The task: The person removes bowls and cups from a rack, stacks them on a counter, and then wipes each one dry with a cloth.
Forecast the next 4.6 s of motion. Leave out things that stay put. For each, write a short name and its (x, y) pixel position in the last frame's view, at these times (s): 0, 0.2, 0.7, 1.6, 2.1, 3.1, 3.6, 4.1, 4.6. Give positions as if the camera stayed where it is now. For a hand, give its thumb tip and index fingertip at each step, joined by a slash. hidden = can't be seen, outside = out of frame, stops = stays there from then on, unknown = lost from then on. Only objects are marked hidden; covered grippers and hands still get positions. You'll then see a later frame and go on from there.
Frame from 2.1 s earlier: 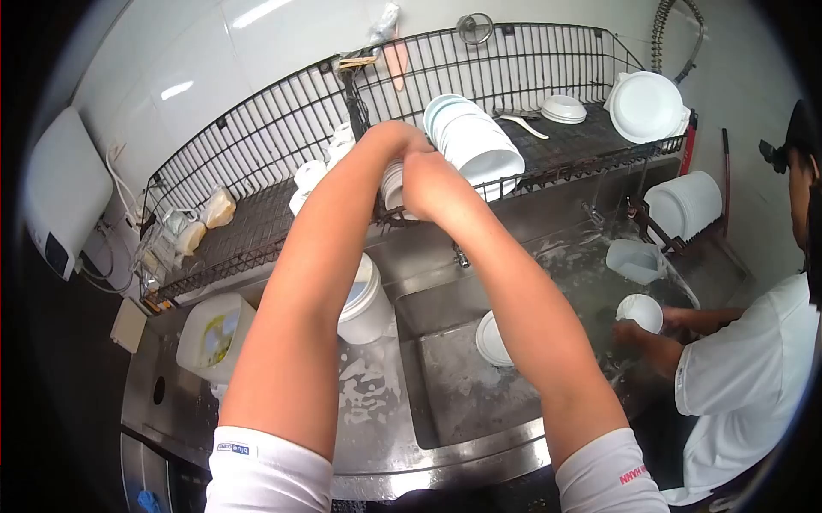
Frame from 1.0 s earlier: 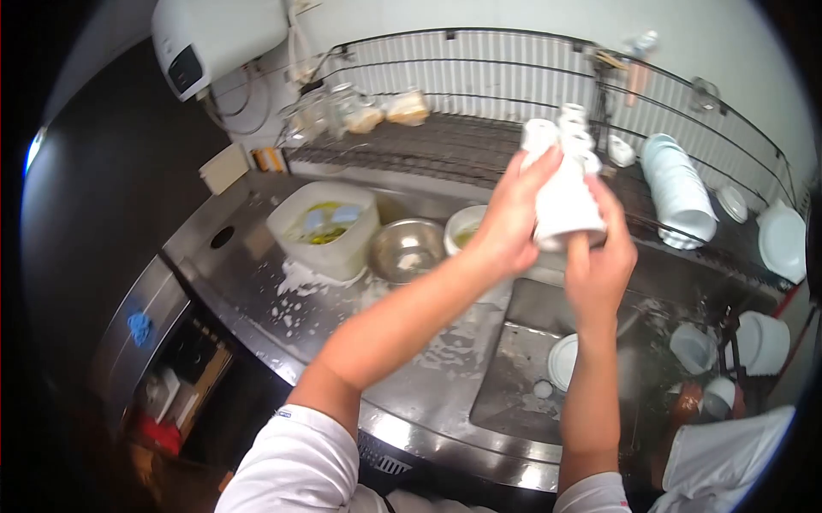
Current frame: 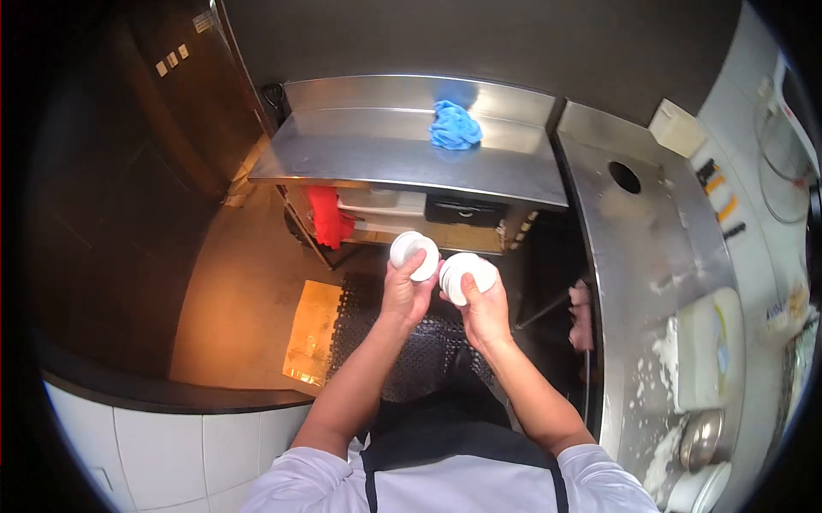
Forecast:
stack of small white dishes: (414, 255) (390, 196) (384, 119) (386, 111) stops
stack of small white dishes: (467, 278) (449, 193) (410, 116) stops
left hand: (419, 251)/(415, 240) (386, 189)/(391, 188) (381, 113)/(376, 124) (419, 204)/(425, 207) (539, 357)/(541, 353) unknown
right hand: (468, 272)/(470, 259) (453, 185)/(449, 183) (410, 112)/(417, 113) (489, 257)/(496, 259) (555, 467)/(553, 462) unknown

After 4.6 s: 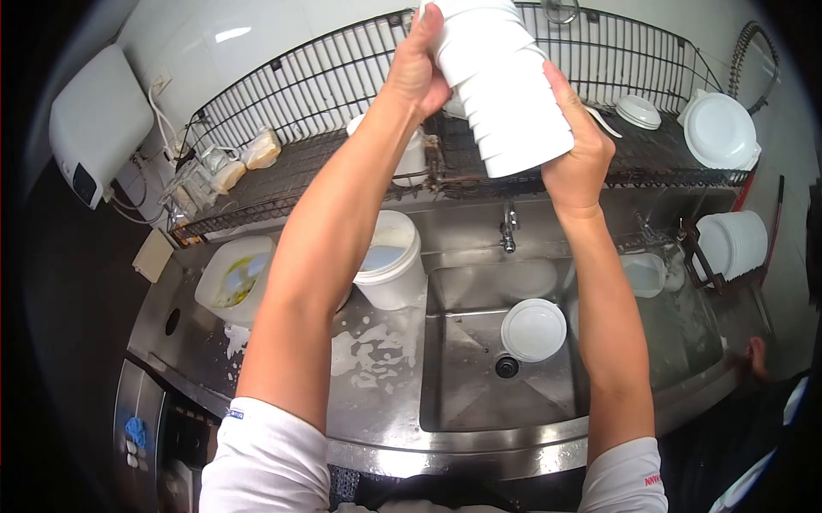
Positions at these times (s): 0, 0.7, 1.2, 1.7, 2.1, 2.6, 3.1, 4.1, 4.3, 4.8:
short stack of white bowls: (478, 36) (137, 308) (135, 443) (128, 458) (126, 459) (130, 472) (132, 478) (131, 470) stops
tall stack of white bowls: (516, 113) (174, 348) (151, 446) (140, 453) (135, 454) (134, 469) (135, 454) (130, 449) (126, 448) (138, 453)
left hand: (435, 4)/outside (128, 342)/(147, 301) (130, 456)/(134, 439) (124, 464)/(126, 455) (122, 464)/(128, 460) (127, 478)/(130, 469) (125, 481)/(129, 475) (129, 463)/(137, 467) (126, 449)/(127, 459) (137, 460)/(140, 459)
right hand: (544, 106)/(549, 66) (178, 336)/(153, 325) (149, 438)/(137, 432) (135, 446)/(126, 444) (131, 446)/(124, 447) (128, 464)/(125, 463) (128, 449)/(132, 448) (122, 439)/(126, 441) (121, 435)/(125, 441) (133, 441)/(137, 439)

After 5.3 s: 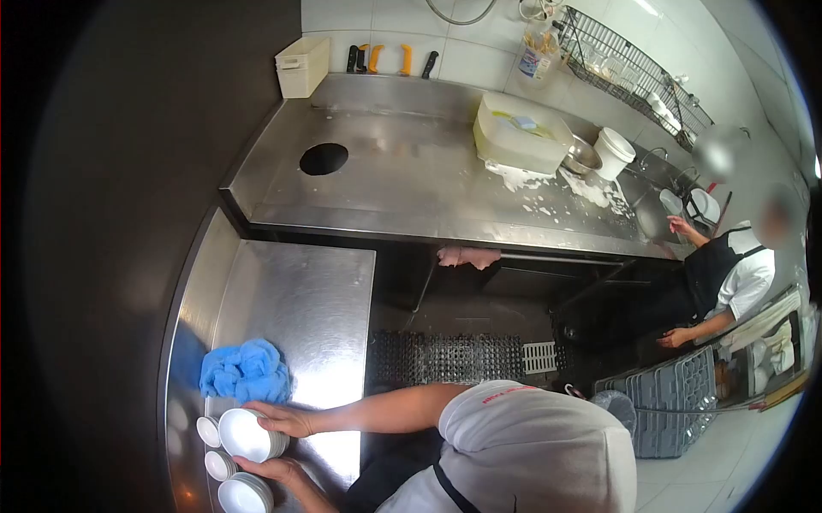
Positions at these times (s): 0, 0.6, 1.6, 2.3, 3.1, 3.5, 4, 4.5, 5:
blue cloth: (245, 372) (245, 372) (245, 372) (255, 344) (387, 368) (350, 363) (347, 393) (332, 475) (340, 503)
white bowl: (242, 496) (242, 496) (242, 496) (242, 496) (242, 496) (242, 496) (241, 501) (238, 492) (266, 510)
left hand: (231, 458)/(229, 436) (253, 465)/(241, 440) (256, 406)/(237, 406) (314, 461)/(283, 456) (346, 419)/(334, 351) (278, 419)/(253, 374) (247, 507)/outside (257, 508)/(206, 495) outside/(284, 512)
right hand: (257, 421)/(240, 408) (260, 425)/(250, 417) (234, 409)/(231, 405) (252, 307)/(251, 311) (392, 307)/(326, 338) (383, 338)/(359, 328) (322, 415)/(302, 420) (309, 507)/(298, 505) outside

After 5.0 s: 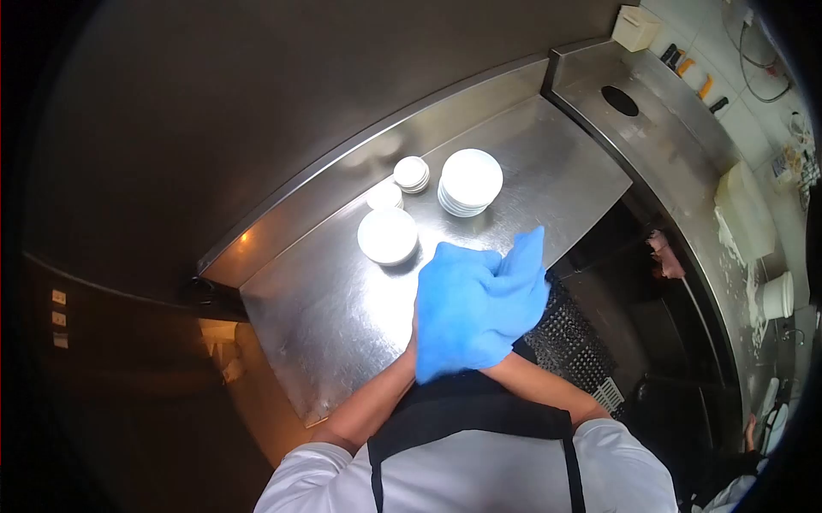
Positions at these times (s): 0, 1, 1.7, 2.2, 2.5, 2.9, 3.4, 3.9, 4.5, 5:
blue cloth: (475, 305) (482, 299) (474, 306) (471, 316) (479, 281) (475, 283) (492, 248) (491, 242) (483, 274) (456, 301)
white bowl: (400, 253) (429, 326) (417, 331) (407, 326) (400, 296) (414, 290) (306, 256) (288, 259) stops
white bowl: (388, 235) (388, 235) (388, 235) (388, 235) (388, 235) (388, 235) (388, 235) (387, 234) (435, 290) (407, 307)
left hand: (433, 296)/(436, 262) (429, 295)/(439, 274) (413, 296)/(432, 288) (390, 296)/(415, 288) (405, 308)/(414, 292) (449, 315)/(450, 306) (330, 272)/(331, 275) (389, 267)/(388, 261) (401, 280)/(411, 280) (390, 297)/(403, 272)
right hand: (435, 314)/(439, 293) (448, 342)/(441, 332) (434, 342)/(420, 326) (434, 351)/(425, 321) (456, 299)/(455, 283) (446, 260)/(429, 266) (496, 213)/(482, 194) (470, 240)/(477, 204) (451, 293)/(445, 266) (423, 350)/(409, 320)

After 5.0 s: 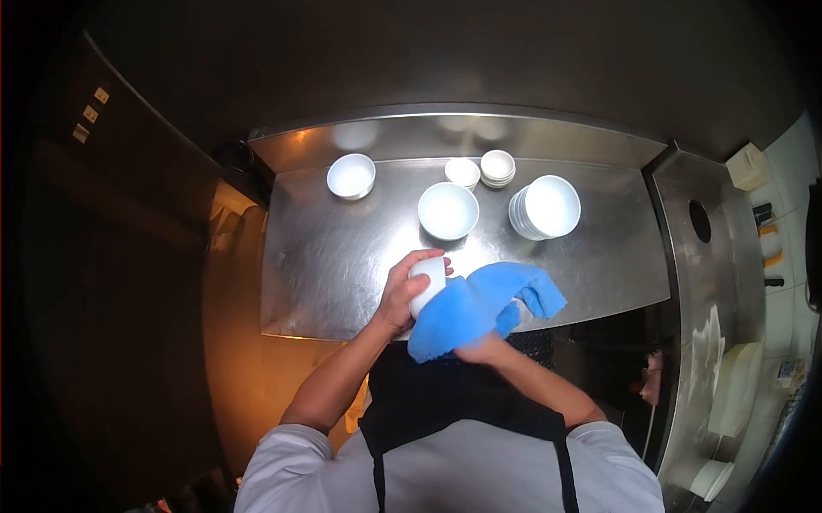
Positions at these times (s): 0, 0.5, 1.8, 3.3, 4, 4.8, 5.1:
blue cloth: (478, 308) (491, 304) (479, 292) (522, 281) (523, 290) (483, 277) (476, 273)
white bowl: (429, 286) (462, 279) (432, 259) (345, 165) (347, 175) stops
white bowl: (448, 210) (448, 210) (448, 210) (448, 210) (449, 206) (445, 239) (431, 260)
left hand: (424, 270)/(445, 253) (427, 270)/(451, 263) (436, 254)/(452, 228) (362, 191)/(362, 191) (444, 235)/(445, 229) (412, 214)/(426, 204) (435, 231)/(453, 217)
right hand: (420, 334)/(425, 299) (483, 277)/(487, 265) (448, 298)/(458, 264) (545, 251)/(533, 243) (539, 265)/(534, 247) (458, 267)/(464, 237) (442, 286)/(433, 264)

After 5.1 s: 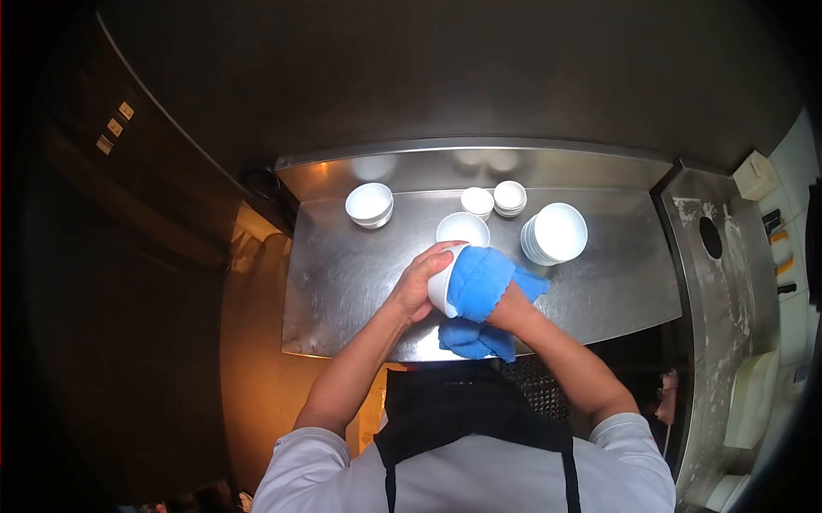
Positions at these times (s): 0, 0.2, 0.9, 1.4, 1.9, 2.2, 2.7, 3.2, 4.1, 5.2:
blue cloth: (488, 295) (475, 297) (499, 292) (494, 300) (490, 300) (519, 292) (520, 299) (498, 292) (459, 310) (495, 318)
white bowl: (446, 282) (442, 266) (472, 247) (469, 230) (452, 218) (366, 189) (367, 199) stops
white bowl: (462, 230) (462, 230) (462, 230) (462, 230) (462, 230) (462, 230) (458, 235) (444, 249) (410, 283) (441, 258)
left hand: (449, 255)/(466, 243) (444, 256)/(457, 241) (458, 257)/(474, 247) (478, 274)/(483, 258) (452, 255)/(461, 243) (381, 214)/(381, 215) (457, 260)/(459, 247) (479, 281)/(477, 282) (424, 243)/(454, 244) (471, 284)/(478, 274)
right hand: (456, 308)/(448, 287) (439, 314)/(434, 294) (481, 280)/(492, 260) (478, 273)/(483, 255) (486, 256)/(480, 245) (537, 252)/(524, 252) (527, 271)/(534, 259) (472, 296)/(485, 269) (441, 316)/(434, 293) (509, 243)/(491, 239)

